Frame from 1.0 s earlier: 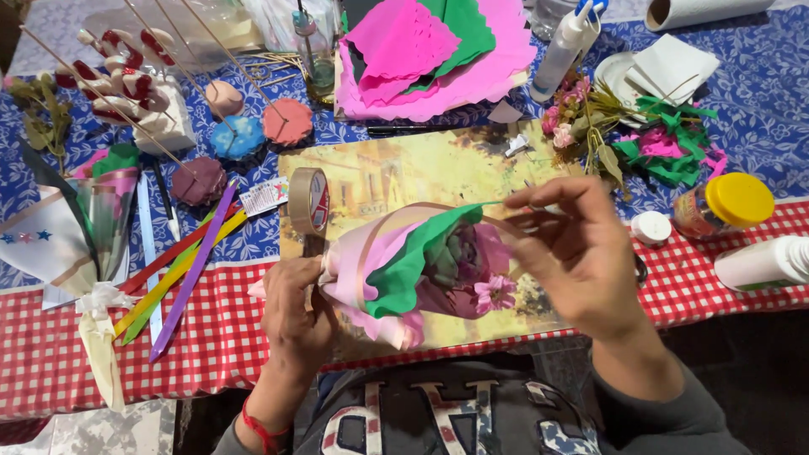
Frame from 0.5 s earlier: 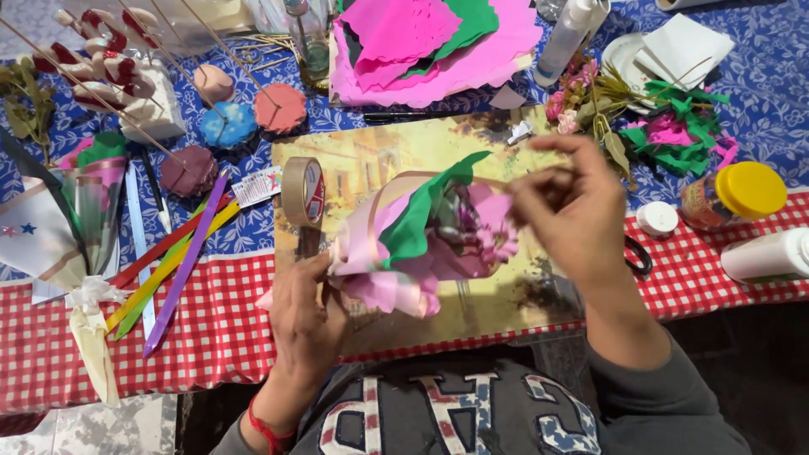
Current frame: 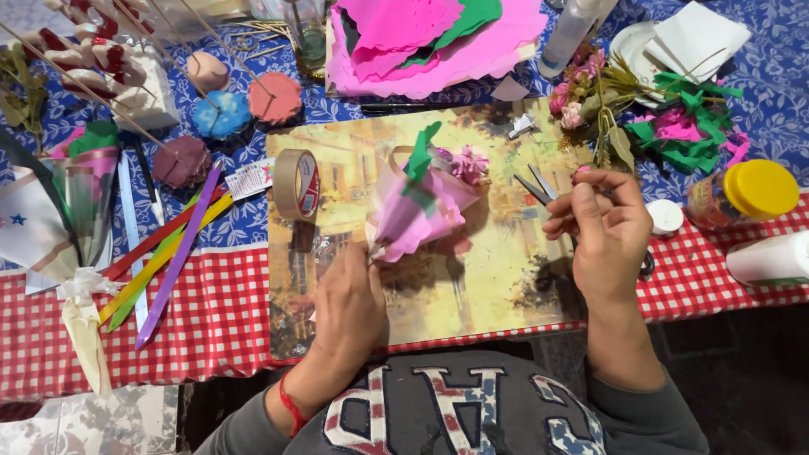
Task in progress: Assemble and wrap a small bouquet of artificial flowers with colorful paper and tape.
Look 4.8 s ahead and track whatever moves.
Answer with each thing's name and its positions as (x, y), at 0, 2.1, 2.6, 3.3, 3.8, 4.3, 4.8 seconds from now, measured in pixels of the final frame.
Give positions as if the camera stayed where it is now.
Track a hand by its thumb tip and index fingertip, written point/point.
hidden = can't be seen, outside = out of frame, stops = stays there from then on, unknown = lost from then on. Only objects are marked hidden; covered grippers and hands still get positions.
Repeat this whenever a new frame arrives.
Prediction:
bouquet wrapped in pink and green paper: (415, 211) (420, 202) (421, 206) (417, 204) (377, 201) stops
clear plastic jar with orange label: (729, 198) (729, 198) (729, 198) (729, 198) (728, 201) (579, 259) (447, 366)
yellow jar lid: (762, 187) (762, 187) (762, 187) (762, 187) (763, 188) (603, 254) (464, 365)
left hand: (374, 266)/(367, 255) (410, 263)/(393, 265) (386, 264)/(372, 258) (411, 271)/(391, 264) (370, 263)/(355, 260) (461, 319)/(440, 263) (458, 414)/(462, 318)

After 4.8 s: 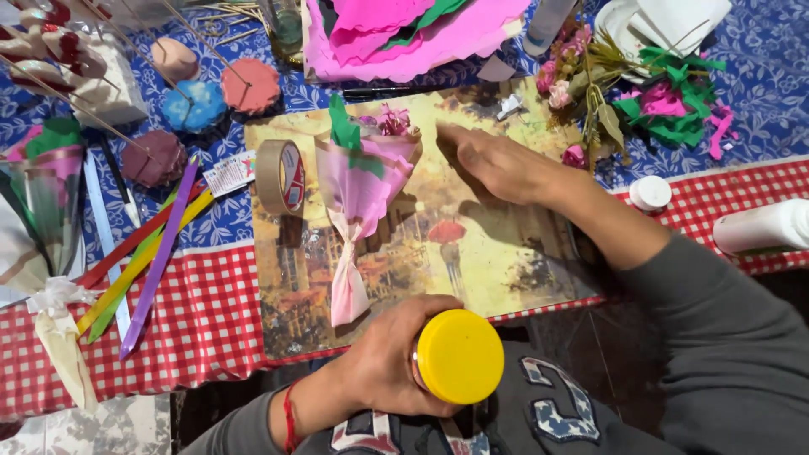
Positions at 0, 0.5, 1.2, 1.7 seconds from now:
clear plastic jar with orange label: (442, 358) (410, 279) (429, 340) (428, 288)
yellow jar lid: (460, 356) (424, 272) (454, 330) (479, 145)
left hand: (456, 405)/(455, 308) (443, 302)/(404, 240) (449, 379)/(453, 301) (440, 345)/(445, 253)
right hand: (466, 155)/(454, 123) (404, 315)/(407, 235) (445, 361)/(439, 278) (466, 164)/(466, 121)

